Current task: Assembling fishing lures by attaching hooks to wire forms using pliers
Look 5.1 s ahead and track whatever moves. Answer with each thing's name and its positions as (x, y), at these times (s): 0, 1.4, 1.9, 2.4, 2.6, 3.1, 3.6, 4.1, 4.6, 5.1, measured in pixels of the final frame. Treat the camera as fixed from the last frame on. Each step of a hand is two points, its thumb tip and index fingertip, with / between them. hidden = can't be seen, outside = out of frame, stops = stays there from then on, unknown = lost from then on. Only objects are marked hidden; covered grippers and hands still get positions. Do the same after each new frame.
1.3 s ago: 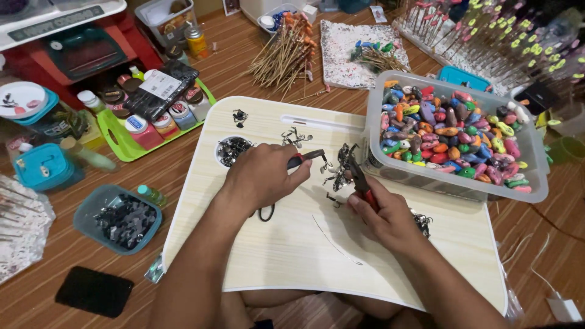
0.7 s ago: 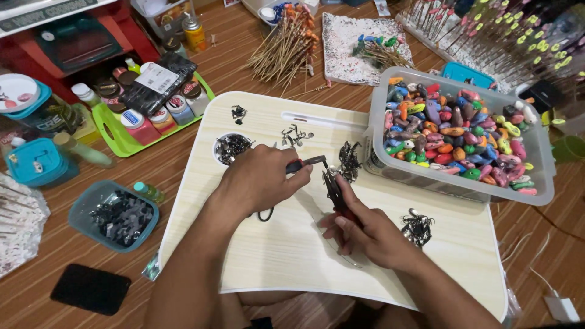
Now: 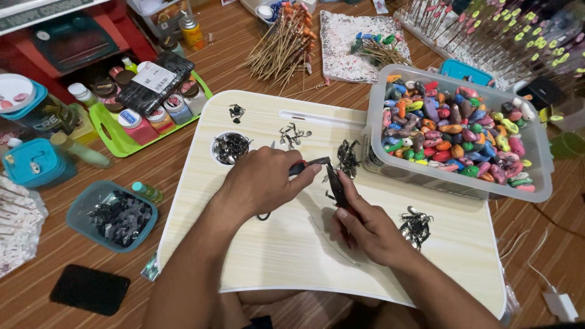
red-handled needle-nose pliers: (340, 197) (343, 196) (351, 196) (350, 200) (355, 195) (347, 202) (347, 202) (350, 201) (372, 185) (382, 185)
small red-and-black pliers: (302, 165) (307, 163) (310, 165) (300, 154) (296, 154) (298, 158) (299, 159) (302, 160) (297, 162) (303, 170)
left hand: (315, 169)/(293, 176) (323, 165)/(302, 169) (329, 167)/(307, 172) (316, 158)/(294, 159) (313, 157)/(292, 160) (312, 160)/(290, 165) (315, 162)/(290, 165) (319, 161)/(294, 167) (310, 162)/(289, 173) (315, 171)/(295, 179)
right hand: (345, 212)/(339, 170) (345, 210)/(344, 168) (359, 209)/(354, 169) (355, 225)/(344, 179) (360, 213)/(352, 169) (355, 217)/(343, 176) (354, 216)/(340, 175) (348, 223)/(341, 176) (362, 210)/(353, 181) (358, 199)/(359, 178)

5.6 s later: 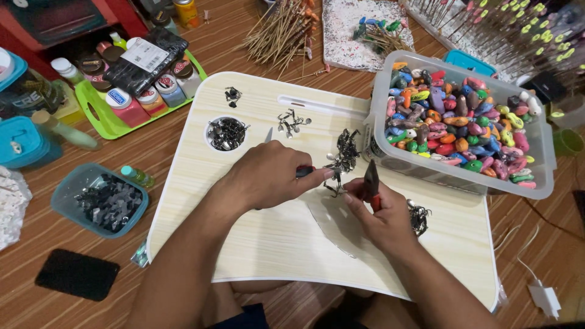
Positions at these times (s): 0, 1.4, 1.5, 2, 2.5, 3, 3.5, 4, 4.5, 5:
small red-and-black pliers: (308, 171) (290, 161) (298, 160) (308, 165) (310, 168) (311, 170) (312, 169) (307, 161) stops
fishing hook with swivel and spinner blade: (335, 173) (316, 167) (325, 165) (331, 177) (331, 179) (333, 180) (333, 179) (332, 170) stops
left hand: (324, 172)/(300, 183) (303, 159)/(277, 182) (312, 159)/(286, 173) (318, 169)/(294, 169) (320, 172)/(297, 172) (321, 174)/(297, 173) (322, 173)/(298, 173) (318, 164)/(294, 166) (321, 166)/(297, 169) (322, 163)/(298, 169)
right hand: (343, 200)/(345, 188) (359, 195)/(351, 183) (372, 195)/(364, 180) (385, 202)/(375, 182) (380, 202)/(371, 189) (384, 202)/(371, 184) (380, 200)/(375, 191) (383, 194)/(379, 178) stops

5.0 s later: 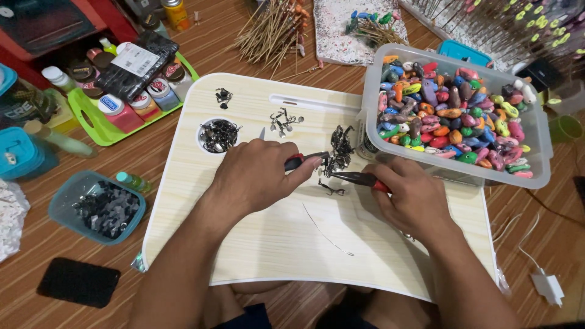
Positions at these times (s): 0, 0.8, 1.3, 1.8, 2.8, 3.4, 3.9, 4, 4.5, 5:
red-handled needle-nose pliers: (368, 180) (373, 183) (375, 179) (383, 183) (406, 154) (417, 168) (376, 185) (373, 184) (349, 169) (330, 179)
small red-and-black pliers: (298, 161) (304, 161) (312, 163) (303, 160) (313, 167) (300, 187) stops
fishing hook with swivel and spinner blade: (325, 166) (329, 168) (331, 167) (325, 161) (360, 172) (366, 161) (343, 169) (336, 169) (304, 128) (314, 137)
left hand: (312, 161)/(290, 168) (319, 161)/(296, 166) (320, 161)/(294, 173) (314, 155)/(290, 165) (308, 174)/(296, 159) (361, 163)/(363, 160) (334, 152)/(336, 151) (325, 144)/(326, 144) (298, 120)/(295, 121) (308, 125)/(303, 125)
right hand: (376, 186)/(369, 174) (383, 187)/(390, 179) (385, 176)/(392, 173) (386, 196)/(385, 182) (375, 157)/(373, 163) (377, 159)/(375, 161) (349, 173)/(350, 172) (347, 174)/(348, 173) (343, 192)/(331, 177) (340, 196)/(322, 175)

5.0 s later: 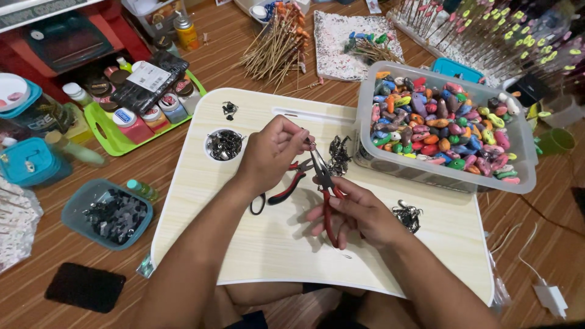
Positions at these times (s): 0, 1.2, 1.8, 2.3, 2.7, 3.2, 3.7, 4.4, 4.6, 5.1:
red-handled needle-nose pliers: (326, 185) (337, 193) (337, 193) (337, 197) (337, 201) (335, 202) (339, 196) (341, 190) (342, 187) (359, 179)
fishing hook with swivel and spinner blade: (311, 144) (316, 151) (315, 154) (314, 158) (314, 163) (312, 164) (315, 157) (313, 151) (312, 151) (319, 158)
left hand: (305, 134)/(301, 134) (314, 143)/(314, 139) (316, 145)/(316, 140) (316, 148)/(318, 146) (318, 150)/(317, 149) (317, 150)/(317, 152) (313, 147)/(316, 147) (308, 137)/(309, 139) (309, 138)/(310, 139) (316, 145)/(317, 145)
right hand: (336, 200)/(320, 180) (350, 201)/(325, 191) (349, 202)/(324, 193) (346, 212)/(324, 199) (343, 225)/(325, 208) (340, 226)/(325, 209) (343, 220)/(325, 201) (347, 213)/(325, 185) (347, 209)/(327, 182) (336, 194)/(340, 171)

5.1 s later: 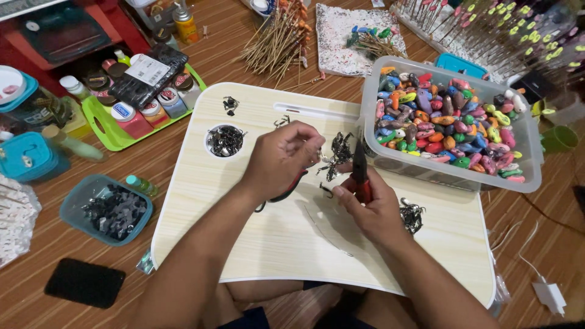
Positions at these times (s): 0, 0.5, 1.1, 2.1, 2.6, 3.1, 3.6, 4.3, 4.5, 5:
red-handled needle-nose pliers: (361, 175) (365, 178) (376, 169) (369, 171) (370, 177) (370, 185) (376, 182) (386, 188) (385, 189) (381, 187)
small red-and-black pliers: (295, 181) (295, 181) (295, 181) (295, 181) (295, 181) (295, 181) (297, 168) (325, 174) (323, 177) (320, 174)
fishing hook with swivel and spinner blade: (321, 154) (337, 173) hidden hidden hidden hidden hidden hidden hidden hidden
fishing hook with swivel and spinner blade: (326, 190) (326, 190) (326, 190) (345, 178) (343, 174) (340, 177) (346, 180) (355, 183) (356, 183) (351, 181)
left hand: (318, 141)/(319, 140) (336, 162)/(335, 162) (228, 122)/(215, 119) (341, 180)/(338, 174) (338, 166)/(344, 160) (337, 164)/(345, 155) (295, 192)/(278, 160) (306, 187)/(324, 181) (316, 187)/(321, 183) (327, 181)/(313, 182)
right hand: (337, 191)/(342, 168) (342, 186)/(343, 177) (354, 176)/(354, 164) (347, 181)/(348, 174) (345, 181)/(349, 177) (346, 181)/(350, 177) (352, 175)/(356, 176) (361, 180)/(363, 185) (360, 181)/(364, 188) (354, 180)/(358, 183)

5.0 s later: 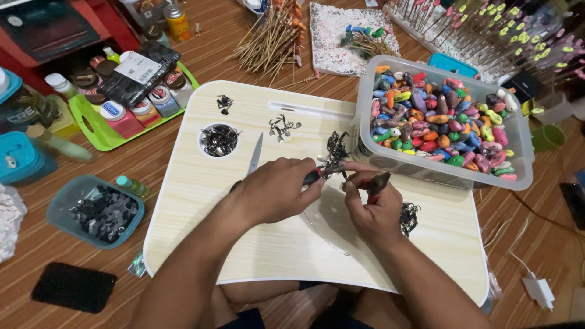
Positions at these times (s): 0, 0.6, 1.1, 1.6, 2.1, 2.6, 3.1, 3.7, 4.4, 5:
red-handled needle-nose pliers: (375, 187) (338, 180) (326, 186) (331, 185) (338, 183) (340, 186) (333, 189) (334, 188) (341, 185) (343, 194)
small red-and-black pliers: (315, 175) (276, 137) (278, 145) (291, 145) (300, 148) (306, 149) (294, 144) (298, 149) (307, 149) (290, 141)
fishing hook with swivel and spinner blade: (346, 181) (309, 142) (315, 154) (321, 156) (328, 155) (331, 156) (325, 152) (326, 157) (333, 156) (321, 150)
left hand: (321, 182)/(308, 182) (287, 142)/(270, 143) (297, 155)/(276, 154) (307, 156)/(282, 158) (312, 155)/(291, 159) (316, 155)/(293, 160) (308, 151)/(286, 152) (313, 156)/(290, 158) (319, 156)/(297, 162) (307, 147)/(283, 149)
right hand: (348, 180)/(352, 183) (340, 198)/(336, 151) (327, 206)/(327, 158) (330, 201)/(329, 158) (345, 194)/(342, 156) (346, 196)/(344, 156) (333, 204)/(336, 159) (335, 200)/(339, 156) (344, 199)/(346, 155) (350, 207)/(338, 165)

